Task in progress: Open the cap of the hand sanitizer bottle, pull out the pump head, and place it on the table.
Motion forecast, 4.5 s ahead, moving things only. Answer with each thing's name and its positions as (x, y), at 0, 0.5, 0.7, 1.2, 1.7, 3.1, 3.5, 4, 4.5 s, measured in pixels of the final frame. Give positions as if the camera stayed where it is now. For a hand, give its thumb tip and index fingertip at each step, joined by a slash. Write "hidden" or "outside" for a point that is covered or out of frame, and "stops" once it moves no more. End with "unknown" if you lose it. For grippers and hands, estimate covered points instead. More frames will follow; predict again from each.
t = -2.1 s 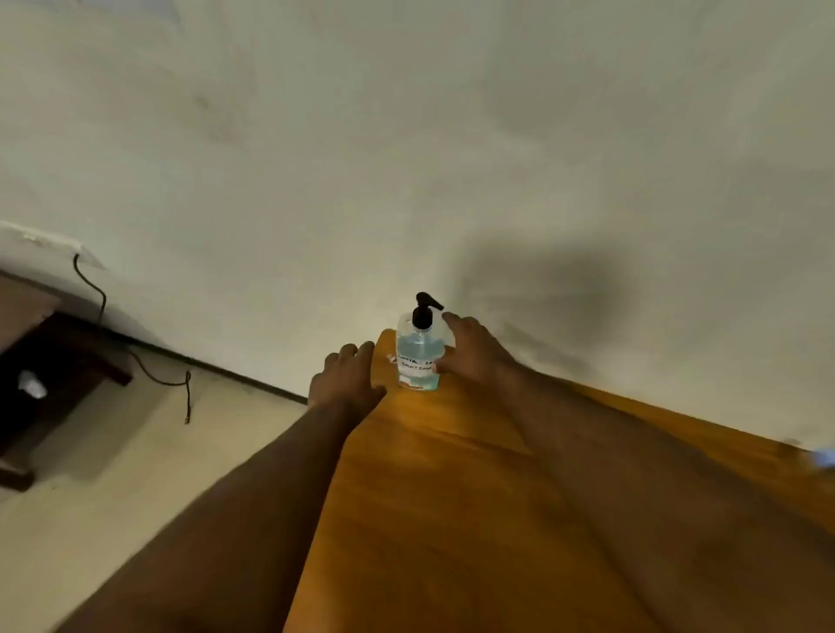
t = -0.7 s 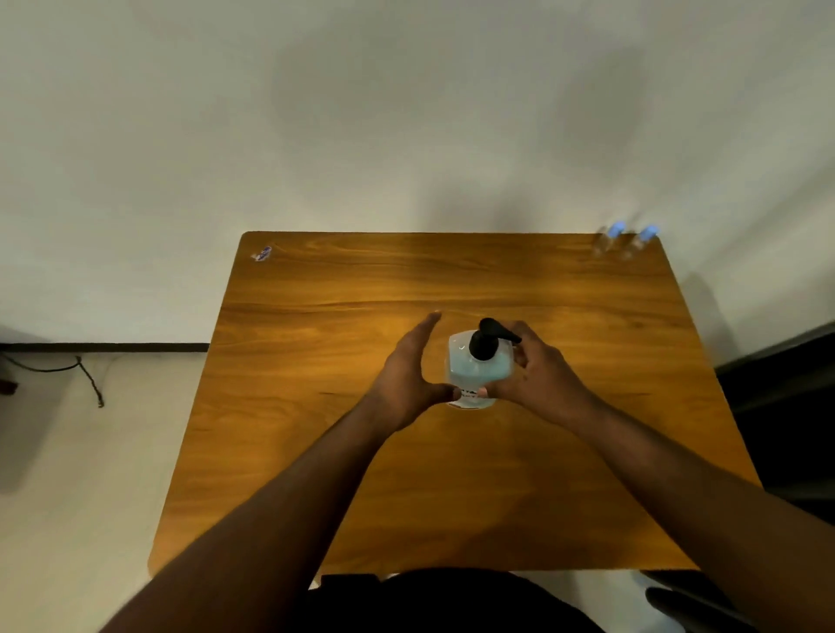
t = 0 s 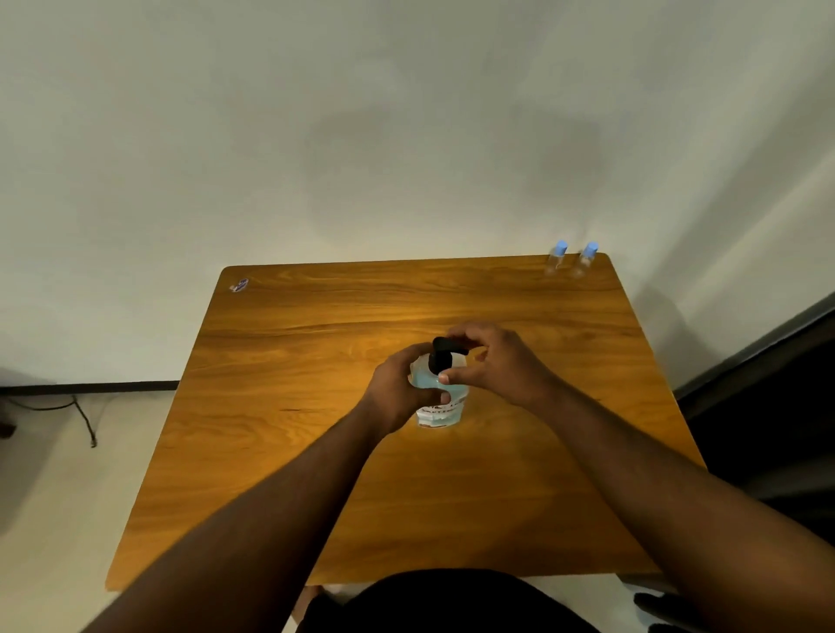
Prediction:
black pump head with white tube: (442, 355) (441, 354) (439, 355) (441, 359) (440, 357) (441, 352) (436, 333) (454, 236) (482, 233)
right hand: (438, 378)/(441, 337) (431, 373)/(441, 342) (436, 377)/(441, 337) (436, 383)/(443, 334) (429, 376)/(449, 328) (427, 369)/(435, 339) (427, 352)/(429, 321) (445, 257)/(444, 205) (470, 259)/(471, 212)

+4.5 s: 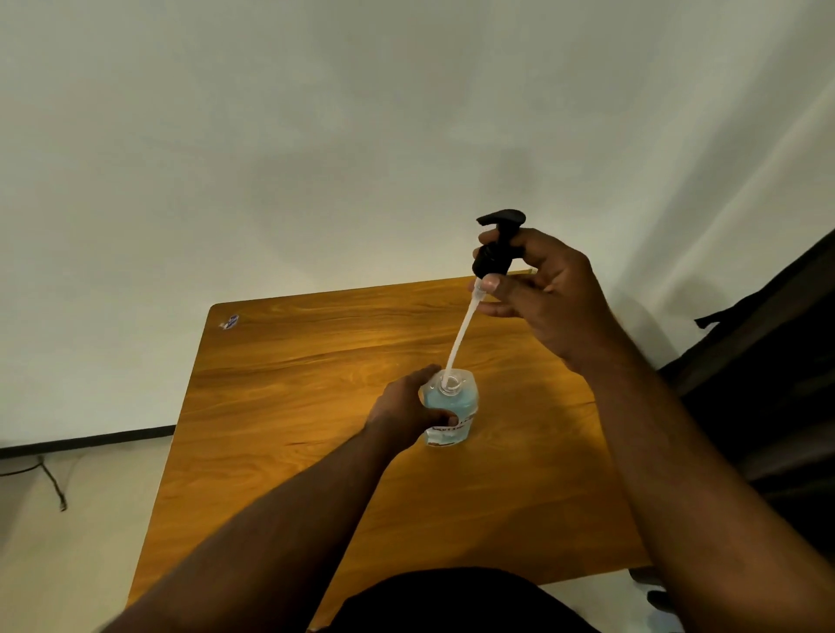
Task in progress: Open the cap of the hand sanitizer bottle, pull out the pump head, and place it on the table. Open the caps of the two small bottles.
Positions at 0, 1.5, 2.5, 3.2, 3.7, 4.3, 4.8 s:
black pump head with white tube: (493, 257) (283, 448) (332, 431) stops
small clear bottle: hidden hidden hidden (553, 266) (543, 281) (553, 336) (564, 367)
small blue cap: hidden hidden hidden (558, 247) (550, 263) (573, 309) (593, 339)
left hand: (453, 422)/(433, 367) (231, 509)/(234, 454) (475, 306)/(466, 273) (531, 320)/(520, 288) (536, 307)/(512, 287) (561, 345)/(565, 340) (578, 374)/(574, 355)
right hand: (487, 282)/(483, 239) (273, 445)/(256, 443) (546, 279)/(528, 268) (557, 267)/(547, 248) (540, 274)/(534, 268) (562, 328)/(550, 319) (576, 359)/(561, 336)

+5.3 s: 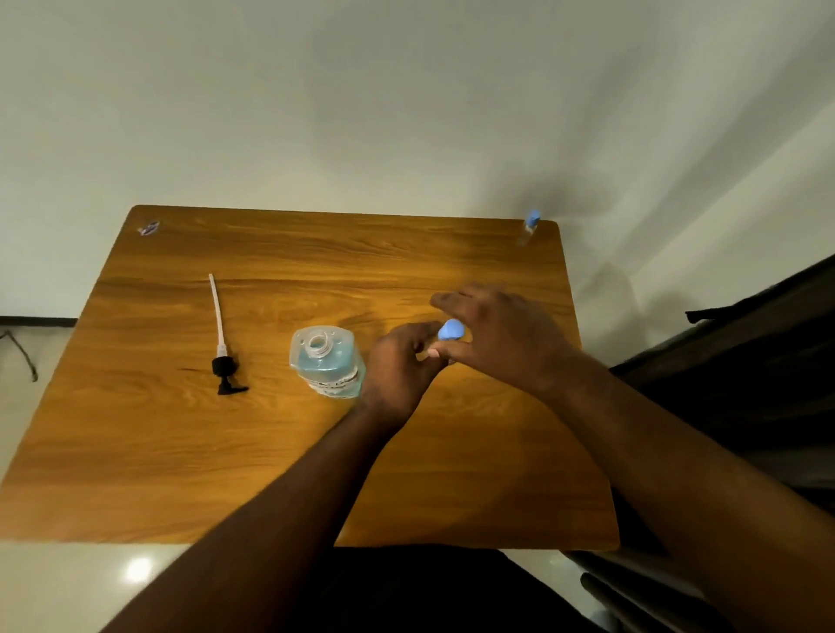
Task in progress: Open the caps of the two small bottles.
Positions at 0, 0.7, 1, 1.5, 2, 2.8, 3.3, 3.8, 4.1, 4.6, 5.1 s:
small clear bottle: (440, 348) (414, 359) (418, 367) hidden hidden hidden hidden (416, 370) stops
small blue cap: (450, 330) (445, 365) (444, 371) stops
small clear bottle: (527, 232) (527, 232) (527, 232) (527, 232) (527, 237) (492, 326) (416, 381) (414, 402) (402, 403) (398, 408) (396, 414)
small blue cap: (534, 218) (534, 218) (534, 218) (534, 218) (535, 216) (512, 303) (422, 371) (445, 363) (440, 399) (444, 410) (439, 412)
left hand: (451, 352)/(454, 338) (425, 370)/(419, 348) (427, 380)/(421, 349) (512, 307)/(494, 259) (534, 265)/(509, 235) (517, 329)/(517, 312) (425, 402)/(426, 377) (411, 424)/(409, 386) (405, 420)/(407, 392) (400, 423)/(403, 389) (403, 434)/(389, 379)
right hand: (434, 340)/(433, 302) (446, 372)/(437, 353) (443, 377)/(438, 354) (534, 342)/(534, 319) (550, 242)/(539, 202) (511, 308)/(506, 301) (410, 374)/(413, 358) (438, 374)/(424, 336) (436, 410)/(439, 384) (437, 422)/(446, 392) (415, 413)/(424, 378)

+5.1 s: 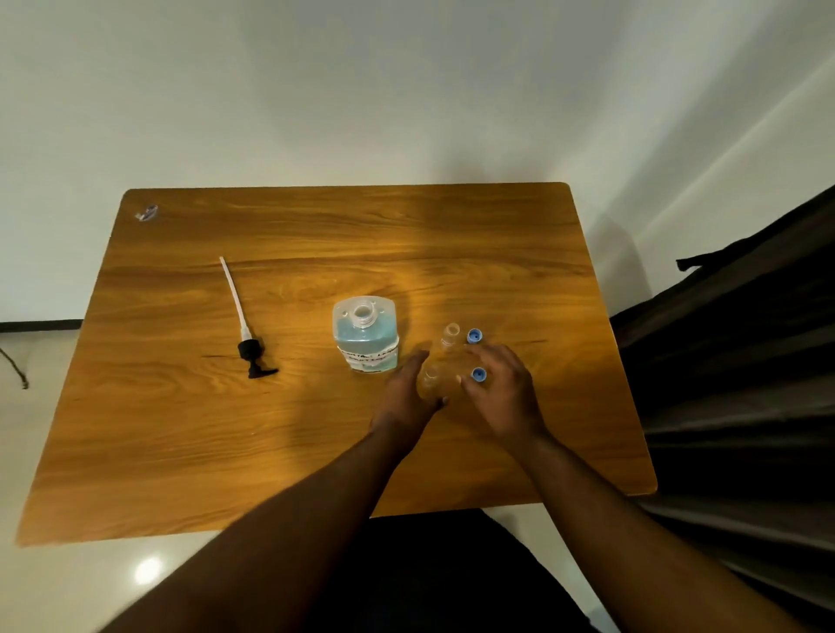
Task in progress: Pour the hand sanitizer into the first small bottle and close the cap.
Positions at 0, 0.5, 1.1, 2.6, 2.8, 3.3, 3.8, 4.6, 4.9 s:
clear hand sanitizer bottle: (367, 334) (367, 334) (356, 323) (289, 170) (280, 152) (288, 122) (295, 98) (296, 91) (296, 88)
small clear bottle: (431, 382) (381, 395) (238, 341) (129, 261) (113, 258) (114, 240) (111, 220) stops
left hand: (446, 400)/(425, 348) (405, 402)/(392, 388) (299, 344)/(278, 318) (225, 257)/(218, 192) (210, 252)/(205, 188) (215, 235)/(205, 171) (221, 223)/(185, 129) stops
right hand: (460, 377)/(465, 342) (392, 368)/(407, 296) (316, 351)/(382, 269) (273, 228)/(235, 127) (272, 212)/(211, 117) (288, 191)/(212, 98) (304, 167)/(223, 84) (305, 160)/(221, 83) (305, 154)/(219, 82)

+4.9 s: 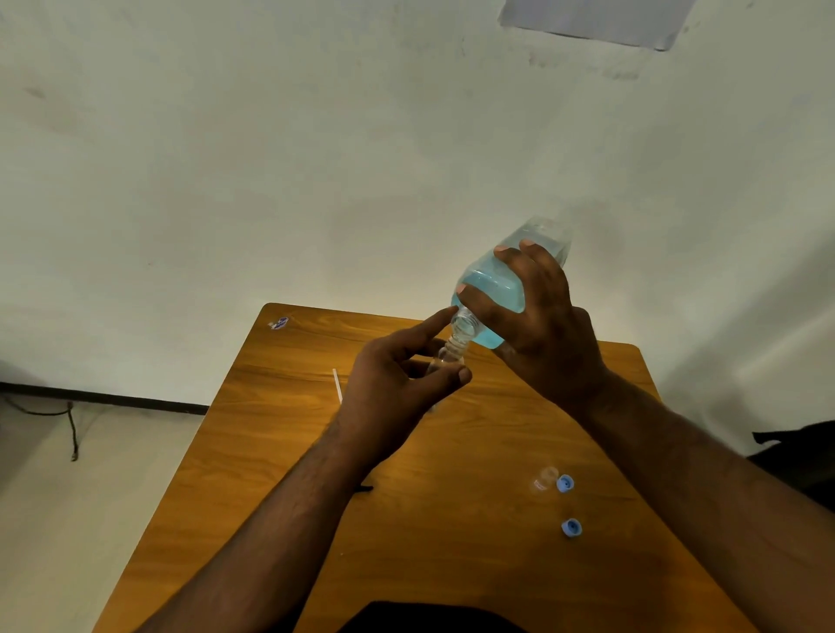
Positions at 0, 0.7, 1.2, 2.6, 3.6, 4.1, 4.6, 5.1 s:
clear hand sanitizer bottle: (508, 281) (502, 279) (498, 277) (497, 277) (492, 276) stops
left hand: (467, 373)/(451, 303) (461, 372)/(447, 304) (459, 372)/(443, 303) (454, 373)/(441, 305) (449, 368)/(436, 301) stops
right hand: (496, 320)/(472, 277) (490, 321)/(467, 278) (489, 318)/(464, 275) (485, 318)/(461, 275) (480, 317)/(457, 272) stops

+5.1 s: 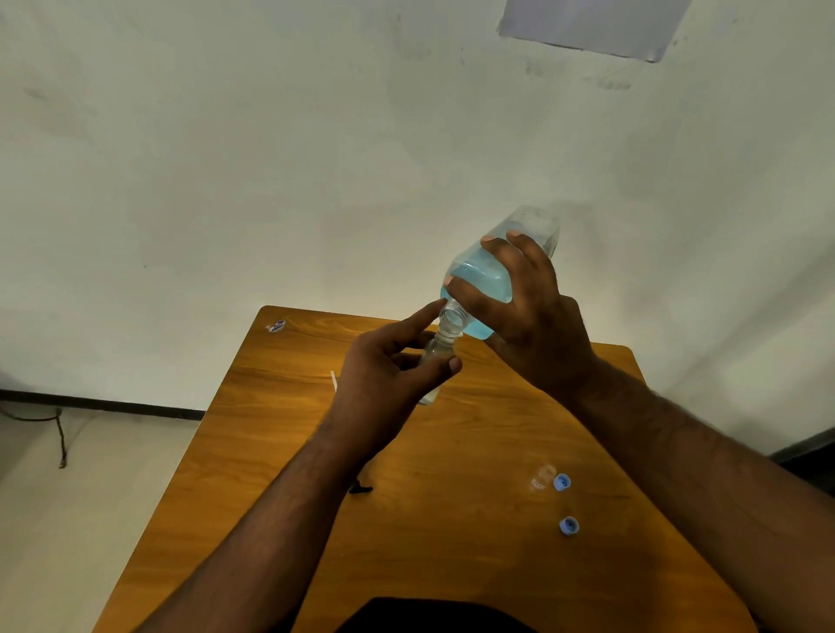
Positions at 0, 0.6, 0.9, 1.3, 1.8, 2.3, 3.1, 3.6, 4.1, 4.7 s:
clear hand sanitizer bottle: (496, 270) (493, 351) (471, 425) (460, 449) (467, 462) (473, 465) stops
small clear bottle: (436, 363) (453, 371) (458, 386) (465, 400) (482, 412) (486, 415) (491, 418) stops
small blue cap: (569, 525) (569, 525) (569, 525) (569, 525) (569, 525) (572, 525) (576, 525) (560, 474) (521, 394) (510, 400)
left hand: (457, 362)/(442, 295) (467, 379)/(462, 343) (468, 403)/(464, 371) (473, 413)/(467, 387) (490, 424)/(484, 397) (496, 430)/(487, 401) (503, 432)/(494, 405) (505, 431)/(499, 402) (504, 428)/(499, 395) (503, 431)/(504, 401)
right hand: (481, 313)/(461, 268) (464, 365)/(502, 296) (447, 433)/(476, 357) (439, 460)/(468, 384) (449, 473)/(478, 401) (534, 507)/(549, 449) (554, 532)/(573, 507) (552, 477)/(554, 461) (508, 405)/(500, 378) (480, 412)/(502, 398)

